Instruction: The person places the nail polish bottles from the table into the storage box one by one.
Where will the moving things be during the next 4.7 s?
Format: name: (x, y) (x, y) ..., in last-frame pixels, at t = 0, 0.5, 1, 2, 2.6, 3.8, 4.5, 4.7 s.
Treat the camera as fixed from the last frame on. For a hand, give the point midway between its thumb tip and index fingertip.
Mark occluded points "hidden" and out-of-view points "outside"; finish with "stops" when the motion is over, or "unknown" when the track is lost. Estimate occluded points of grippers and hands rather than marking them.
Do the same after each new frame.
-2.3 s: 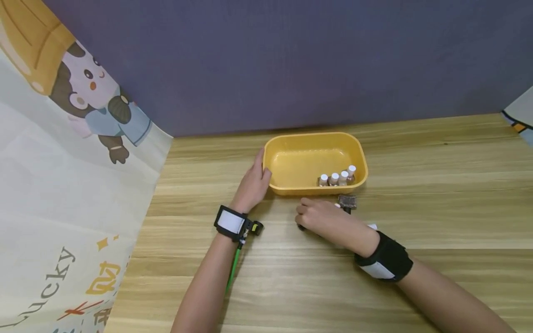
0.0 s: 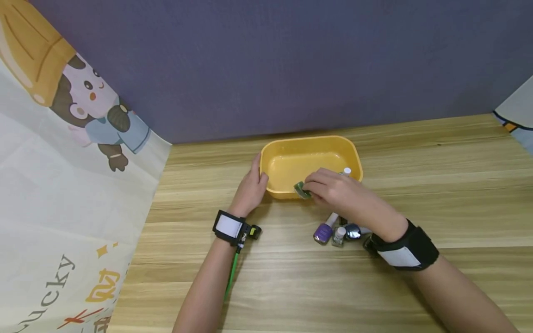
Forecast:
green nail polish bottle with black cap: (301, 190) (306, 181) (309, 180) stops

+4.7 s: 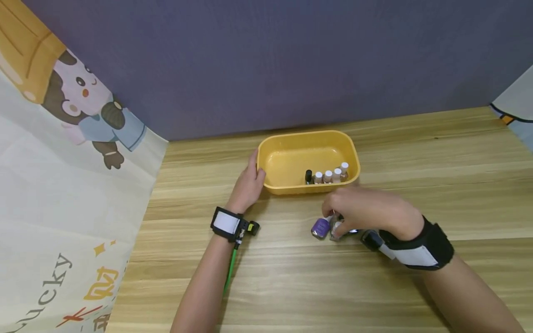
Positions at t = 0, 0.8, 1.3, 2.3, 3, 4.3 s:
silver glitter nail polish bottle with white cap: (336, 231) (336, 232) (336, 219) (344, 171) (349, 151) (343, 160)
right hand: (335, 232) (343, 229) (345, 217) (358, 174) (363, 153) (351, 160)

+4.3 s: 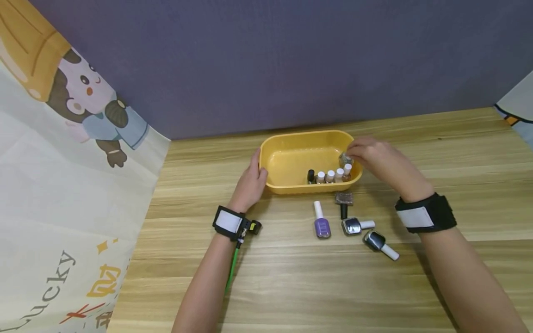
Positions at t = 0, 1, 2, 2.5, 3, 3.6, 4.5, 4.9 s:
purple nail polish bottle with white cap: (321, 224) (321, 224) (321, 224) (321, 224) (322, 225) (321, 226) (306, 224) (309, 223)
right hand: (354, 160) (350, 158) (330, 174) (317, 191) (323, 209) (326, 213) (321, 224) (320, 220)

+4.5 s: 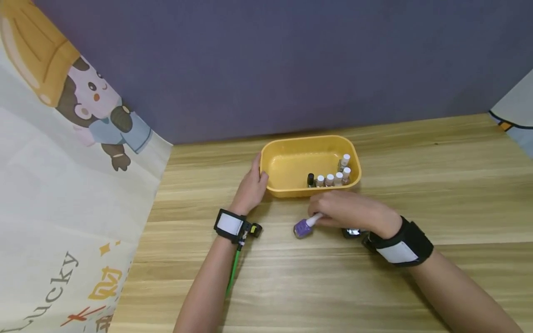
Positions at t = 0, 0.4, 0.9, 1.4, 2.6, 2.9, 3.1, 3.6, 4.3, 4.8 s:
purple nail polish bottle with white cap: (306, 226) (308, 224) (309, 214) (317, 193) (335, 162) (337, 162) (337, 163) (335, 167) stops
right hand: (320, 226) (319, 222) (320, 215) (328, 195) (347, 163) (347, 163) (347, 164) (343, 164) stops

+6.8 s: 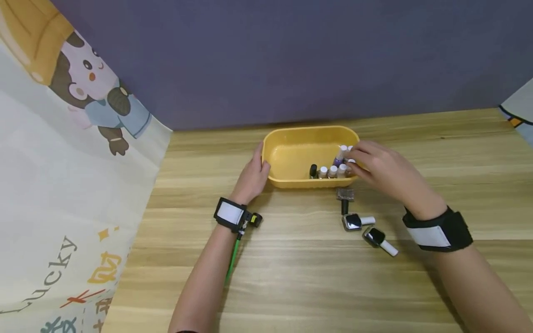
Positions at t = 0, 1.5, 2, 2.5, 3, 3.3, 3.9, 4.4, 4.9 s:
brown glitter nail polish bottle with black cap: (345, 198) (345, 198) (343, 202) (341, 205) (342, 200) (343, 198) (340, 195) (341, 191) (342, 187)
right hand: (351, 163) (347, 206) (350, 211) (344, 210) (346, 206) (348, 205) (346, 203) (343, 197) (342, 191)

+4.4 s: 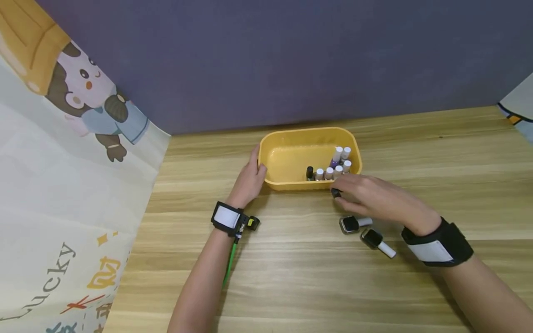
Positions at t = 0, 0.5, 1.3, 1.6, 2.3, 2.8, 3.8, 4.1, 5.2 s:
brown glitter nail polish bottle with black cap: (336, 193) (337, 190) (335, 184) (334, 183) (334, 178) (330, 173) (323, 168) (324, 165) (326, 163)
right hand: (339, 199) (337, 193) (336, 187) (336, 185) (336, 179) (333, 176) (327, 172) (328, 168) (330, 164)

